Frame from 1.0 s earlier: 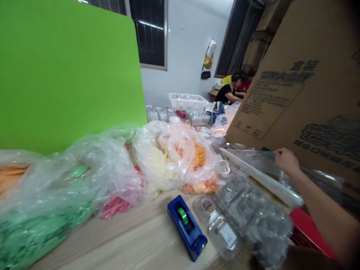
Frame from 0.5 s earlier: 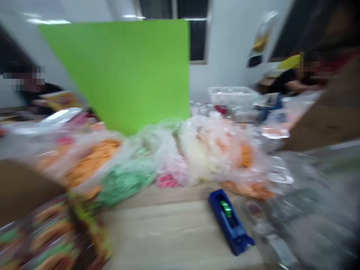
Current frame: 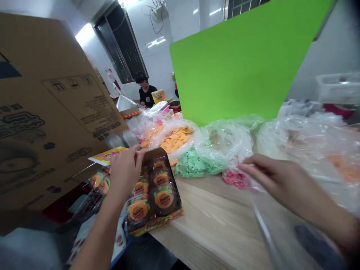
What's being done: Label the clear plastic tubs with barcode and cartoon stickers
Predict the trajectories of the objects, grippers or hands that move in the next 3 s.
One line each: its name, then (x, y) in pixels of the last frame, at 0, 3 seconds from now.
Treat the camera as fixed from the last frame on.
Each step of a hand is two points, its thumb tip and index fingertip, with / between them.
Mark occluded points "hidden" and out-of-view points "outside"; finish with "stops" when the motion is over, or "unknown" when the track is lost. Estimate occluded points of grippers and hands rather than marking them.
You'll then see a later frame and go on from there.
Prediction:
clear plastic wrapping bag: (264, 218) (247, 180)
right hand: (244, 169)/(244, 174) (273, 147)/(266, 142)

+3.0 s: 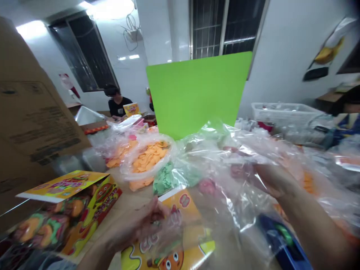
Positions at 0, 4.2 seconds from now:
clear plastic wrapping bag: (219, 187) (169, 187)
right hand: (233, 158)/(228, 155) (207, 194)/(203, 175)

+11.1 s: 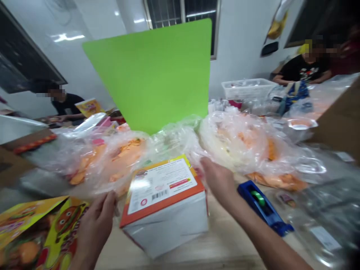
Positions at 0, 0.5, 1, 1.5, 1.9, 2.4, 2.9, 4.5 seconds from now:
yellow burger candy display box: (164, 206) (163, 185) (173, 185) (168, 189) (168, 189) (168, 189) (168, 189) (171, 183)
clear plastic wrapping bag: (163, 176) (165, 162) (173, 161) (169, 160) (177, 166) (174, 175) (172, 181) (174, 182)
right hand: (197, 164)/(201, 169) (208, 140)/(208, 145) (200, 139)/(200, 139) (213, 119)/(210, 119) (218, 134)/(209, 125) (225, 120)/(219, 121) (221, 116)/(219, 116) (219, 181)/(212, 173)

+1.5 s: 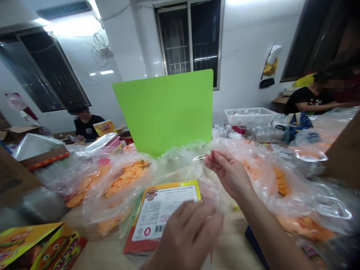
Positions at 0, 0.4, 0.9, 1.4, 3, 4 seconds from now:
yellow burger candy display box: (163, 221) (163, 221) (163, 221) (163, 221) (172, 218) (176, 220)
clear plastic wrapping bag: (172, 191) (180, 200) (176, 209) (174, 216) (176, 216) (180, 217)
left hand: (204, 212)/(213, 210) (219, 166)/(221, 161) unknown
right hand: (215, 154)/(212, 153) (220, 170)/(211, 161) (228, 154)/(222, 154) (223, 150)/(221, 149) (225, 221)/(216, 209) (221, 231)/(221, 228)

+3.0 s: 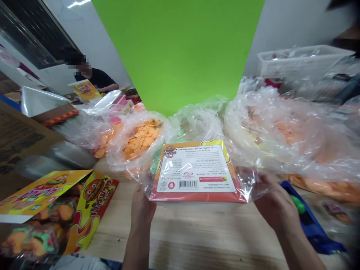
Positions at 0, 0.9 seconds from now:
right hand: (262, 184)/(248, 171) (246, 189)/(244, 186)

